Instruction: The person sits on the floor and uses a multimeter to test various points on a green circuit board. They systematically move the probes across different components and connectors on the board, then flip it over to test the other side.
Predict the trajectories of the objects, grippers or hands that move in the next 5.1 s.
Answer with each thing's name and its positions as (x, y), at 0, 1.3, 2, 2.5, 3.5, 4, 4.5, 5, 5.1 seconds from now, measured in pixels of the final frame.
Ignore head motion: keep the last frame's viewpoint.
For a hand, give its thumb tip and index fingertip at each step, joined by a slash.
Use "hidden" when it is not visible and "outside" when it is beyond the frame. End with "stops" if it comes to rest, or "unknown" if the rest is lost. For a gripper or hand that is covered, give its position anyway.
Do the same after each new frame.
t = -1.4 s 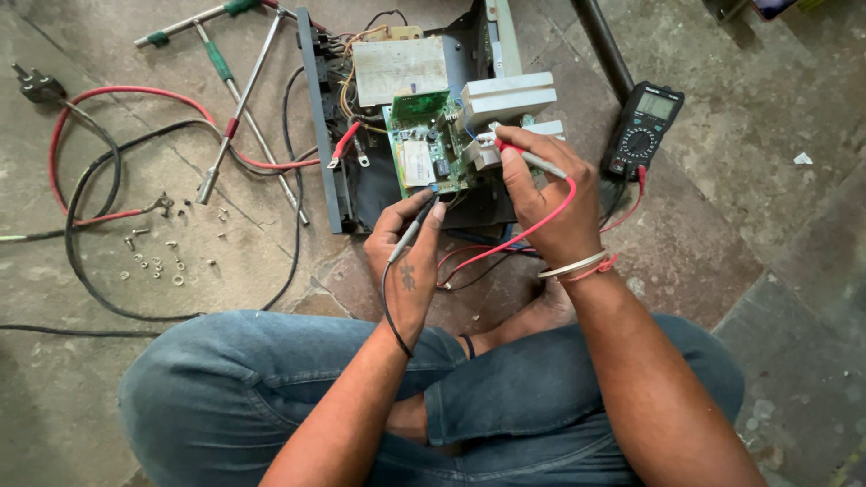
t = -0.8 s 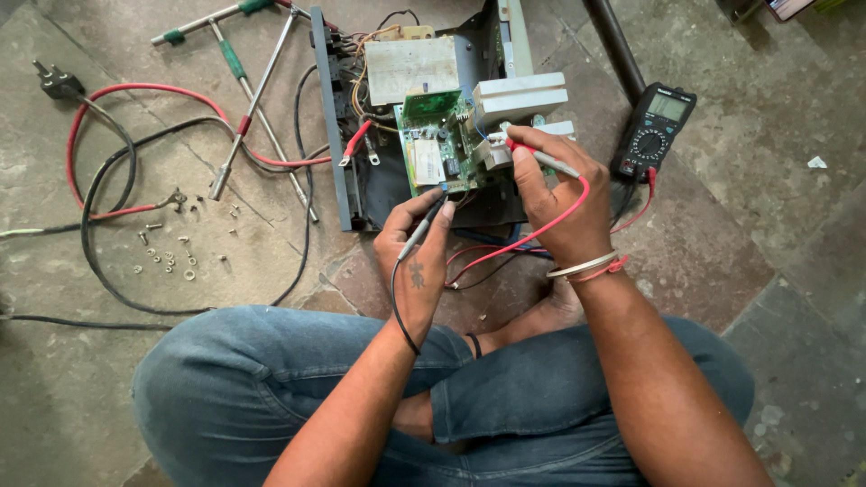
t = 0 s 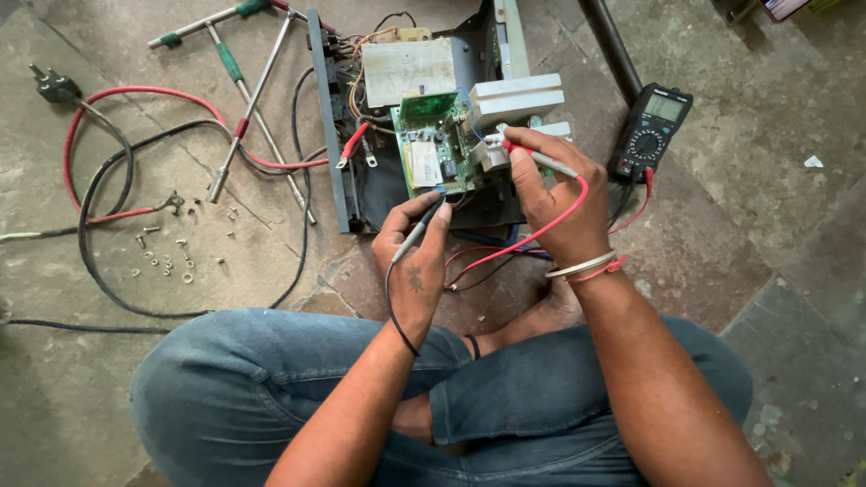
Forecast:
black multimeter probe: (418, 230) (427, 230) (427, 230) (426, 231) (424, 229) (429, 231) (428, 226) (447, 233) (437, 229)
left hand: (443, 209)/(436, 197) (451, 207)/(438, 194) (452, 206)/(439, 193) (451, 206)/(440, 193) (449, 208)/(441, 196) (457, 209)/(447, 197) (455, 206)/(446, 194) (477, 216)/(471, 201) (469, 210)/(459, 196)

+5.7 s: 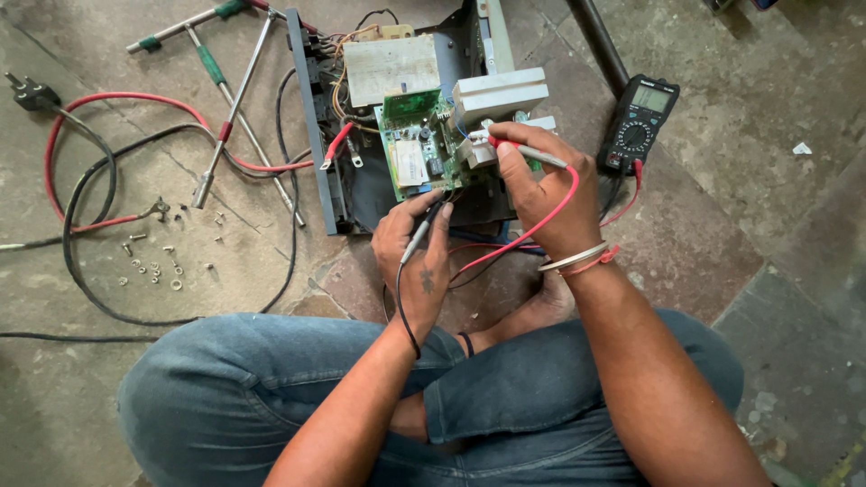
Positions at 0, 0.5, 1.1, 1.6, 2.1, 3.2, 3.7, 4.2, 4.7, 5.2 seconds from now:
red multimeter probe: (529, 153) (542, 146) (540, 155) (548, 174) (513, 195) (542, 178) (519, 200) (489, 190) stops
right hand: (504, 145)/(497, 127) (517, 143)/(506, 131) (521, 150)/(513, 138) (526, 177)/(518, 166) (492, 203)/(487, 181) (521, 179)/(519, 161) (500, 210)/(491, 189) (473, 196)/(462, 177) stops

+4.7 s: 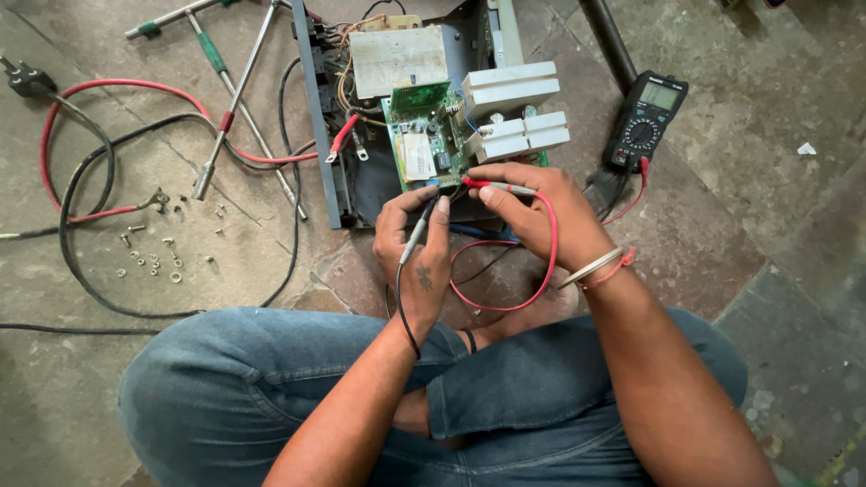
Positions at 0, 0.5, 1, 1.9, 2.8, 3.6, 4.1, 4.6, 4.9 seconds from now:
red multimeter probe: (501, 187) (499, 187) (496, 188) (492, 189) (651, 116) (526, 219) (516, 237) (549, 182) (695, 128)
black multimeter probe: (418, 230) (419, 231) (423, 227) (416, 229) (344, 247) (480, 273) (417, 210) (434, 218) (381, 186)
left hand: (442, 201)/(430, 192) (445, 206)/(431, 197) (450, 202)/(438, 190) (442, 202)/(428, 192) (340, 184)/(368, 199) (508, 282)/(519, 265) (441, 218)/(426, 214) (451, 213)/(454, 197) (395, 175)/(412, 154)
right hand: (484, 191)/(470, 174) (484, 192)/(470, 175) (481, 194)/(467, 174) (476, 198)/(463, 175) (637, 108)/(624, 88) (514, 224)/(505, 197) (498, 242)/(502, 222) (536, 210)/(534, 183) (667, 119)/(676, 102)

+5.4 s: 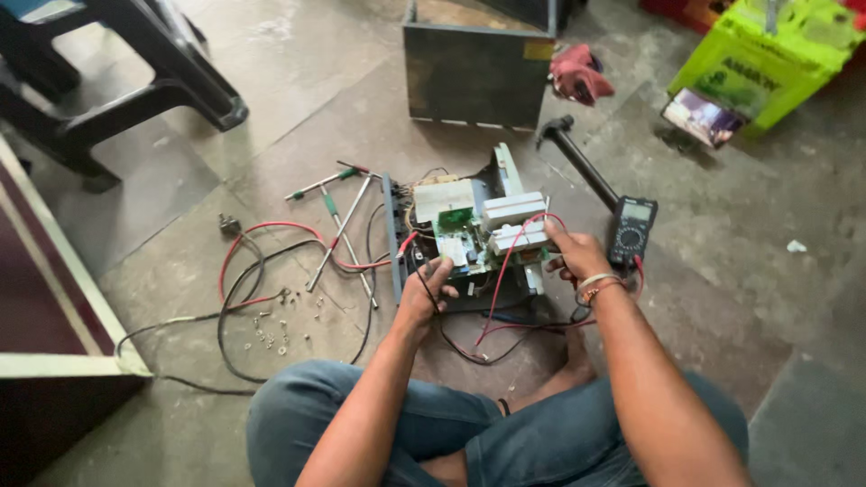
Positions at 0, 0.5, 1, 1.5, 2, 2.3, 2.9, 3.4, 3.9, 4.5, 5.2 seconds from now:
red multimeter probe: (563, 233) (555, 235) (565, 238) (545, 256) (536, 273) (554, 259) (676, 204) (433, 332) (342, 289) (355, 257) (359, 250)
black multimeter probe: (425, 277) (405, 286) (358, 286) hidden hidden hidden (277, 270) (363, 259) (365, 240) (368, 241) (378, 246)
green circuit board with heat sinks: (490, 235) (466, 238) (394, 213) (274, 242) (293, 252) (300, 259) (285, 284) stops
open metal inverter chassis with transformer: (460, 237) (460, 237) (460, 237) (455, 242) (463, 241) (471, 236) (465, 239) (465, 239) (465, 239) (460, 248) (476, 253)
left hand: (449, 265)/(456, 261) (433, 268)/(431, 265) (361, 255)/(369, 256) (273, 261)/(279, 269) (292, 266)/(298, 281) (292, 281)/(306, 291) (249, 259)/(296, 249) (374, 252)/(371, 252) (371, 234)/(372, 234) (372, 235)/(379, 235) (397, 236)/(405, 235)
right hand: (548, 225)/(545, 244) (529, 238)/(529, 223) (548, 230)/(541, 230) (523, 269)/(542, 255) (530, 285)/(549, 270) (542, 271)/(556, 256) (663, 192)/(680, 169) (430, 335)/(428, 325) (350, 306)/(337, 288) (357, 275)/(353, 254) (360, 262)/(368, 259)

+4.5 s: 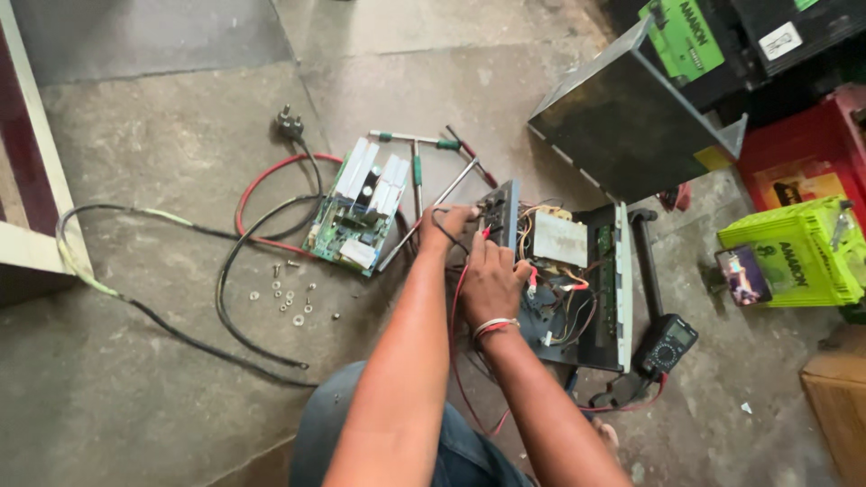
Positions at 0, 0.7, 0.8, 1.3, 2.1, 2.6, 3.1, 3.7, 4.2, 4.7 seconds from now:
red multimeter probe: (483, 239) (486, 232) (486, 232) (488, 227) (466, 217) (466, 227) (462, 236) (469, 234) (464, 231) (453, 233)
open metal inverter chassis with transformer: (558, 279) (571, 293) (569, 295) (573, 292) (568, 291) (568, 288) (576, 295) stops
left hand: (472, 209)/(474, 211) (486, 221)/(486, 221) (484, 221)/(483, 221) (469, 221)/(470, 220) (455, 230)/(464, 225) (478, 232)/(487, 217) (461, 210)/(472, 215) (468, 210)/(466, 221) (468, 207)/(467, 221) (452, 203)/(457, 221)
right hand: (476, 261)/(481, 234) (478, 246)/(481, 245) (478, 247)/(483, 243) (487, 228)/(487, 227) (480, 225)/(489, 218) (486, 234)/(488, 229) (483, 266)/(491, 244) outside unknown

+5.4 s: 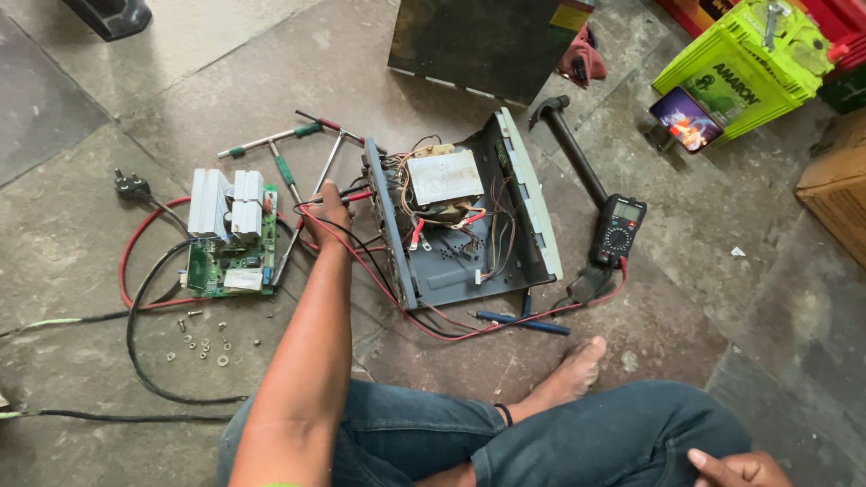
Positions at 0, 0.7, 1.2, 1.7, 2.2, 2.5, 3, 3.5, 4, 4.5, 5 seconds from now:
black multimeter probe: (346, 191) (346, 191) (343, 190) (343, 189) (339, 186) (337, 185) (335, 187) (333, 185) (331, 185) (326, 193) (333, 188)
left hand: (327, 181)/(339, 200) (326, 180)/(338, 197) (324, 176)/(336, 196) (333, 172)/(341, 183) (346, 181)/(346, 180) (344, 184)/(341, 182) (340, 182)/(338, 188) (340, 181)/(337, 186) (340, 181)/(337, 186) (337, 189)/(333, 195) (317, 185)/(330, 191)
right hand: (689, 450)/(704, 479) (692, 449)/(704, 481) (690, 450)/(703, 485) (688, 451)/(700, 486) (686, 454)/(699, 485) (684, 452)/(696, 486) (665, 373)/(668, 383) (584, 272)/(611, 228) (585, 259)/(607, 222) (528, 279)/(532, 259) (337, 223)/(326, 224)

